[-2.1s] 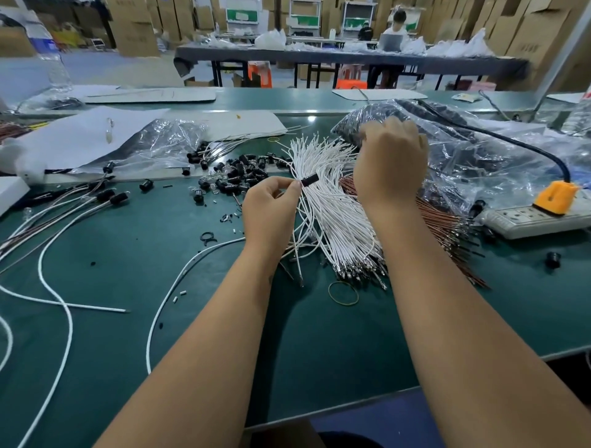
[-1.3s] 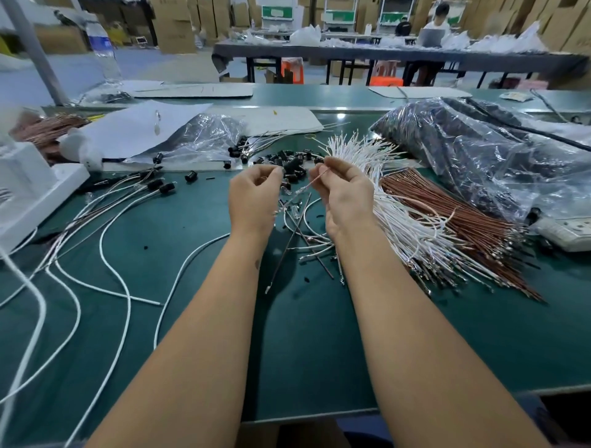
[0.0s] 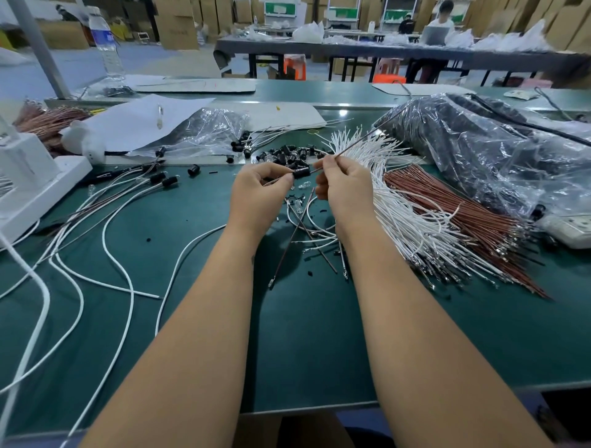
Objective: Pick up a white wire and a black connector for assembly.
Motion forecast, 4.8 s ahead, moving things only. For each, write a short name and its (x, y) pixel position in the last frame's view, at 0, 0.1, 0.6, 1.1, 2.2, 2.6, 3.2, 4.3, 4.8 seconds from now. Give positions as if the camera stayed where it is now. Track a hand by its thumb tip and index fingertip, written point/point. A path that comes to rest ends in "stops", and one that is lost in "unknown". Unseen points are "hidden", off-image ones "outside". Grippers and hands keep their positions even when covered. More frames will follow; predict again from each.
black connector: (301, 172) (302, 171) (316, 166) (308, 166) (290, 171) (291, 166) (297, 169) stops
white wire: (192, 243) (192, 243) (206, 240) (198, 215) (187, 223) stops
brown wire: (353, 145) (351, 145) (348, 161) (288, 167) (274, 177) (269, 176) (276, 181) stops
left hand: (291, 174)/(296, 174) (291, 173)/(296, 174) (272, 174)/(274, 175) (278, 170)/(282, 145) (286, 174)/(290, 175) (279, 174)/(283, 175) (288, 175)/(289, 175) stops
right hand: (328, 157)/(313, 168) (317, 160)/(305, 168) (318, 162)/(316, 164) (308, 166)/(309, 164) (291, 173)/(291, 167) (309, 163)/(309, 162) (314, 163)/(310, 162) (311, 162)/(307, 164) (311, 164)/(309, 173)

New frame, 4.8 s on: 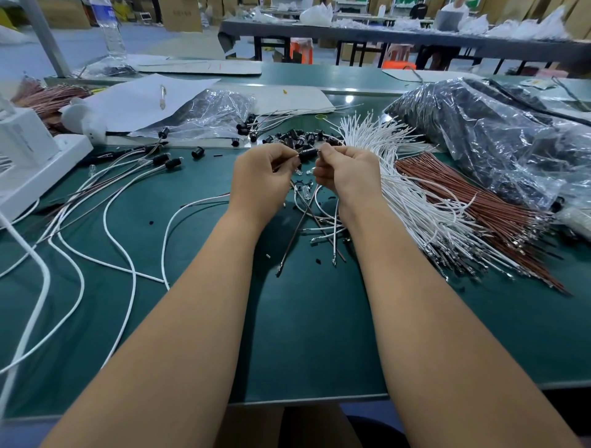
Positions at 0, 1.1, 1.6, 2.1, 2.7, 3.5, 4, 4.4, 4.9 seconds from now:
black connector: (307, 155) (305, 154) (305, 151) (301, 151) (308, 153) (301, 157) (308, 161) (303, 160) (302, 167)
brown wire: (280, 166) (282, 166) (223, 199) (215, 202) (204, 210) (204, 212) (202, 209) stops
left hand: (294, 161)/(299, 162) (295, 160)/(298, 163) (296, 159)/(298, 163) (292, 158)/(296, 162) (298, 166)/(302, 162) (292, 163)/(296, 166) (300, 167)/(304, 170) (295, 165)/(299, 166) (291, 170)/(295, 177)
right hand: (321, 148)/(318, 157) (336, 147)/(322, 149) (320, 150)/(316, 148) (313, 160)/(306, 154) (312, 155)/(309, 143) (315, 157)/(315, 158) (326, 146)/(323, 149) (318, 148)/(314, 152) (313, 160)/(313, 163)

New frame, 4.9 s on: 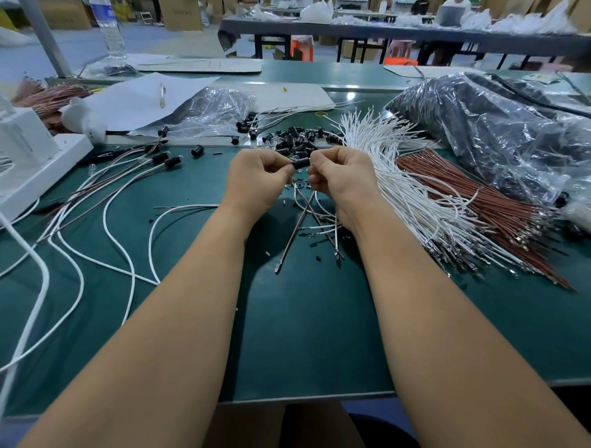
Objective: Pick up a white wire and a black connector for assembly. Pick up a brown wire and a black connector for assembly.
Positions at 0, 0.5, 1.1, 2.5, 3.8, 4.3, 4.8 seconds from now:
black connector: (301, 163) (304, 156) (316, 143) (207, 162) stops
white wire: (176, 209) (177, 206) (214, 273) (103, 220) stops
brown wire: (199, 207) (201, 211) (266, 143) (120, 181) hidden hidden hidden
left hand: (290, 167)/(294, 174) (292, 160)/(300, 165) (241, 150)/(254, 160) (280, 165)/(302, 155) (225, 139)/(228, 125) (240, 171)/(259, 161) (240, 178)/(258, 167)
right hand: (312, 156)/(313, 160) (315, 149)/(310, 154) (324, 144)/(321, 138) (370, 156)/(363, 152) (334, 145)/(327, 145) (311, 159)/(295, 148) (307, 161)/(294, 156)

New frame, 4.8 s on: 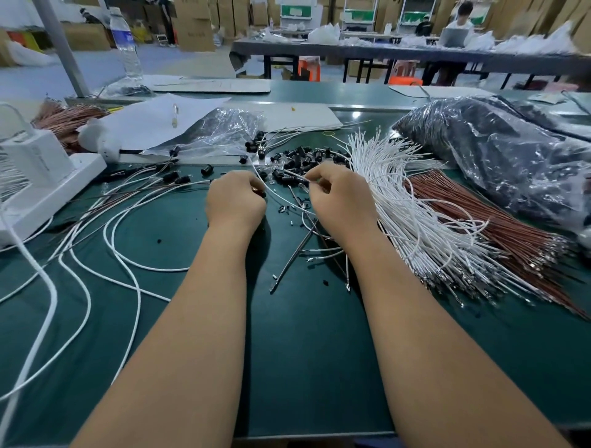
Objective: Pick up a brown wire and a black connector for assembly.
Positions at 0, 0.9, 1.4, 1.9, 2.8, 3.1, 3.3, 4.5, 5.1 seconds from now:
white wire: (284, 200) (298, 206) (300, 206) (296, 205) (296, 206) (297, 206) (296, 205) (289, 161) (198, 221)
black connector: hidden (281, 173) (285, 177) (293, 169) (300, 169) (303, 178) (300, 179) (336, 163) (326, 170)
left hand: (250, 197)/(268, 186) (298, 177)/(289, 167) (300, 183)/(292, 171) (282, 170)/(289, 157) (292, 176)/(288, 161) (294, 173)/(294, 165) (291, 175)/(293, 163) (240, 171)/(251, 163) (258, 180)/(273, 178)
right hand: (317, 183)/(303, 176) (319, 179)/(308, 176) (320, 181)/(310, 179) (322, 179)/(308, 174) (320, 178)/(305, 160) (313, 184)/(299, 172) (304, 183)/(300, 178) (344, 163)/(344, 159) (330, 171)/(330, 168)

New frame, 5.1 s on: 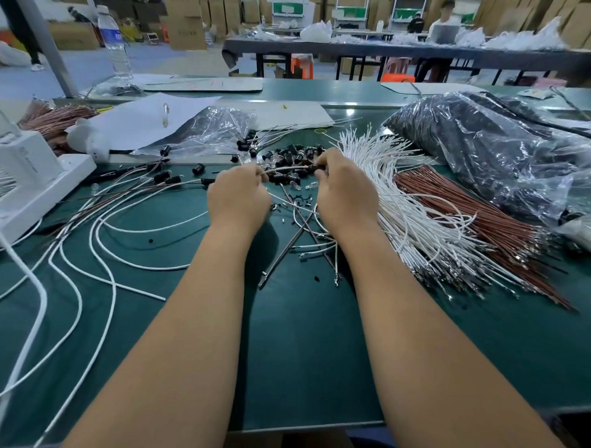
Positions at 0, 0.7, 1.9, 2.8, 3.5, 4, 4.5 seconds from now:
white wire: (189, 220) (188, 230) (189, 234) (190, 237) (185, 236) (205, 227) (211, 227)
black connector: (317, 167) (314, 166) (303, 163) (305, 160) (314, 164) (336, 178) (341, 187)
left hand: (249, 178)/(264, 176) (274, 166)/(279, 170) (293, 169)/(296, 165) (301, 167)/(296, 166) (298, 171)/(307, 161) (324, 176)/(329, 174) (329, 183)/(335, 185)
right hand: (320, 169)/(320, 165) (319, 167)/(314, 160) (315, 158)/(313, 157) (308, 162)/(308, 155) (324, 159)/(316, 157) (393, 123)/(378, 122) (438, 192)/(438, 179)

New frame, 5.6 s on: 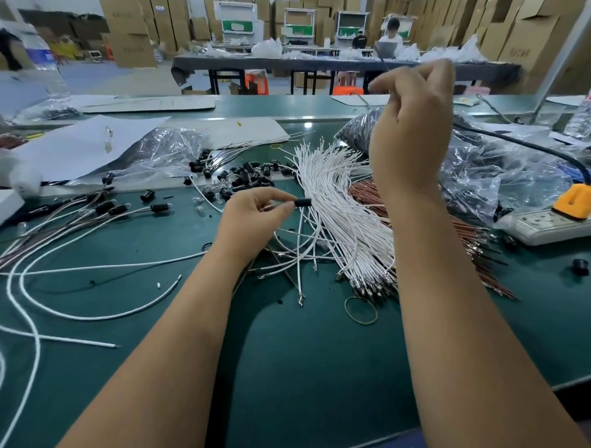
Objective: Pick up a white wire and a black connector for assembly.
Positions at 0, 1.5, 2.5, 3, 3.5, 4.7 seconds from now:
white wire: (157, 263) (115, 297) (111, 265) (120, 301) (119, 280) (118, 301)
black connector: (302, 202) (251, 190) (279, 178) (257, 192) (270, 175) (262, 190)
brown wire: (382, 63) (319, 148) (307, 172) (281, 176) (236, 194) (239, 205)
left hand: (294, 202)/(300, 202) (241, 190)/(245, 196) (205, 197)/(207, 212) (245, 193)/(251, 181) (238, 203)/(240, 204) (255, 200)/(256, 202)
right hand: (404, 91)/(376, 78) (289, 168)/(281, 178) (284, 174)/(281, 179) (258, 184)/(257, 185) (271, 176)/(270, 175) (272, 174)/(273, 184)

